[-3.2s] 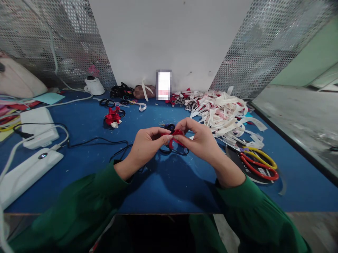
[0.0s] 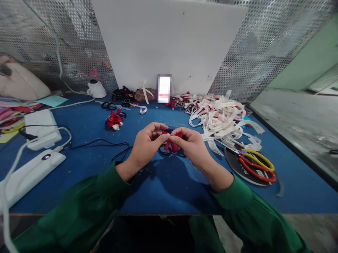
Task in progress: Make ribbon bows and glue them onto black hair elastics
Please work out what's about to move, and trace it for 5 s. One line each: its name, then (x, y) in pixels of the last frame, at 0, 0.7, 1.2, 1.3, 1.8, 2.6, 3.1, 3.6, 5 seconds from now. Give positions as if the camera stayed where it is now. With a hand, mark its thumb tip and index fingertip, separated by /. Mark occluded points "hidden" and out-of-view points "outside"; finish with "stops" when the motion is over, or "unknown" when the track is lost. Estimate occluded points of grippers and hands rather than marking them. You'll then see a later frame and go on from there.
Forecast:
red ribbon bow: (173, 142) (178, 133) (177, 133) (177, 133) (177, 133) (177, 133) (177, 133) (178, 132) (171, 137)
left hand: (172, 134)/(168, 129) (164, 127)/(162, 129) (165, 131)/(163, 130) (165, 131)/(164, 130) (167, 132)/(165, 131) (166, 131)/(164, 131) (165, 133)/(165, 131) (165, 129)/(165, 128) (171, 131)/(166, 136)
right hand: (168, 136)/(171, 140) (180, 127)/(180, 130) (179, 128)/(180, 130) (179, 127)/(180, 130) (179, 127)/(180, 130) (179, 128)/(180, 131) (179, 127)/(180, 131) (180, 127)/(181, 130) (176, 130)/(176, 133)

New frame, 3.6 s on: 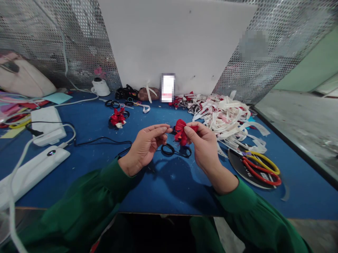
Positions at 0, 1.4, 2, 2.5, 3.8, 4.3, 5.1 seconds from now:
red ribbon bow: (182, 132) (175, 137) (174, 143) (169, 133) stops
left hand: (169, 128)/(168, 127) (175, 131)/(170, 136) (177, 135)/(172, 142) (169, 126)/(167, 135) (170, 126)/(171, 140) (172, 129)/(169, 139) (169, 126)/(171, 136)
right hand: (185, 126)/(185, 129) (180, 130)/(180, 133) (177, 133)/(177, 136) (174, 134)/(175, 131) (174, 135)/(173, 137) stops

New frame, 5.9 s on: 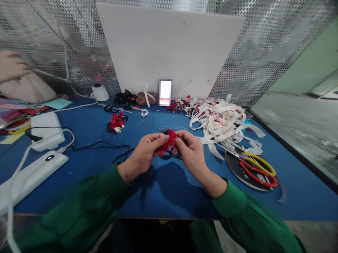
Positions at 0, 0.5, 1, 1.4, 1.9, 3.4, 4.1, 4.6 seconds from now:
red ribbon bow: (169, 141) (170, 142) (171, 142) (167, 138) (167, 140) (169, 141) (130, 108) (115, 119)
left hand: (171, 135)/(170, 146) (164, 128)/(172, 145) (172, 139)/(168, 147) (168, 132)/(168, 144) (171, 135)/(166, 146) (163, 127)/(170, 143) (130, 110)/(129, 110) (113, 118)/(113, 115)
right hand: (173, 137)/(171, 138) (173, 137)/(172, 139) (173, 138)/(170, 139) (172, 137)/(171, 139) (172, 138)/(170, 140) (172, 137)/(172, 143) (171, 141)/(170, 134) (170, 143)/(167, 138)

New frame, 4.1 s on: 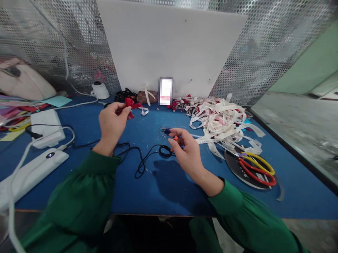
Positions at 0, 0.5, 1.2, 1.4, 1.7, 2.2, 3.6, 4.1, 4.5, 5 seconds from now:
red ribbon bow: (130, 106) (115, 117) (114, 119) stops
black hair elastic: (165, 151) (165, 151) (165, 151) (166, 152) (167, 141) (169, 138) (152, 122) (149, 121) stops
blue hot glue gun: (174, 135) (174, 135) (174, 135) (174, 135) (174, 135) (174, 135) (182, 124) (176, 130) stops
left hand: (130, 108)/(129, 108) (112, 116)/(113, 113) (164, 144)/(162, 144) (163, 149)/(163, 147) (165, 137)/(164, 136) (170, 134)/(167, 140) (163, 128)/(161, 123) (161, 127)/(160, 122) (162, 127)/(159, 120) (162, 126)/(159, 119)
right hand: (171, 139)/(170, 132) (170, 141)/(167, 137) (178, 133)/(175, 132) (175, 136)/(173, 136) (172, 136)/(170, 138) (169, 139)/(170, 143) (172, 134)/(171, 134) (171, 138)/(172, 138) stops

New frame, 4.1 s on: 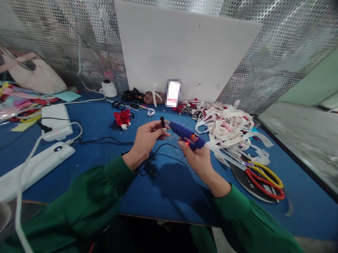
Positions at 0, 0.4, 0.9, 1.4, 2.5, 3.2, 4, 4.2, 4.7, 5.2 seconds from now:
left hand: (169, 129)/(168, 124) (170, 129)/(167, 122) (170, 129)/(167, 121) (169, 128)/(166, 120) (167, 126)/(164, 119) (168, 129)/(166, 120) (168, 127)/(165, 118) (167, 126)/(164, 118) (169, 127)/(165, 119) (172, 130)/(169, 121)

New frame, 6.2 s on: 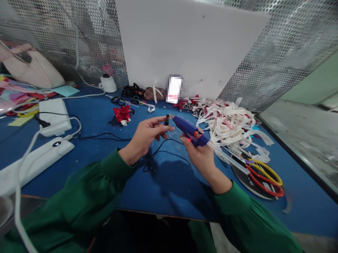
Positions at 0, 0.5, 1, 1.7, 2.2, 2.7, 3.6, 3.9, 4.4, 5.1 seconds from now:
black hair elastic: (167, 121) (167, 121) (162, 118) (162, 119) (161, 118) (161, 120) (172, 129) (171, 128) (172, 128) (179, 132)
blue hot glue gun: (190, 131) (186, 133) (191, 131) (182, 138) (183, 140) stops
red ribbon bow: hidden hidden hidden hidden (177, 104) (180, 102) (182, 134) (181, 135) (183, 135) (189, 135)
left hand: (173, 127)/(172, 119) (171, 125)/(171, 119) (166, 121)/(165, 115) (168, 125)/(166, 117) (166, 123)/(164, 116) (167, 124)/(165, 117) (179, 137)/(176, 125) (179, 137)/(176, 124) (179, 139)/(176, 124) (179, 139)/(182, 128)
right hand: (181, 137)/(183, 136) (177, 140)/(183, 135) (181, 137)/(185, 134) (185, 138)/(191, 148) (179, 109)/(176, 109) (182, 103)/(181, 104) (187, 133)/(187, 135) (185, 132)/(182, 136) (181, 136)/(184, 139) (188, 134)/(191, 137)

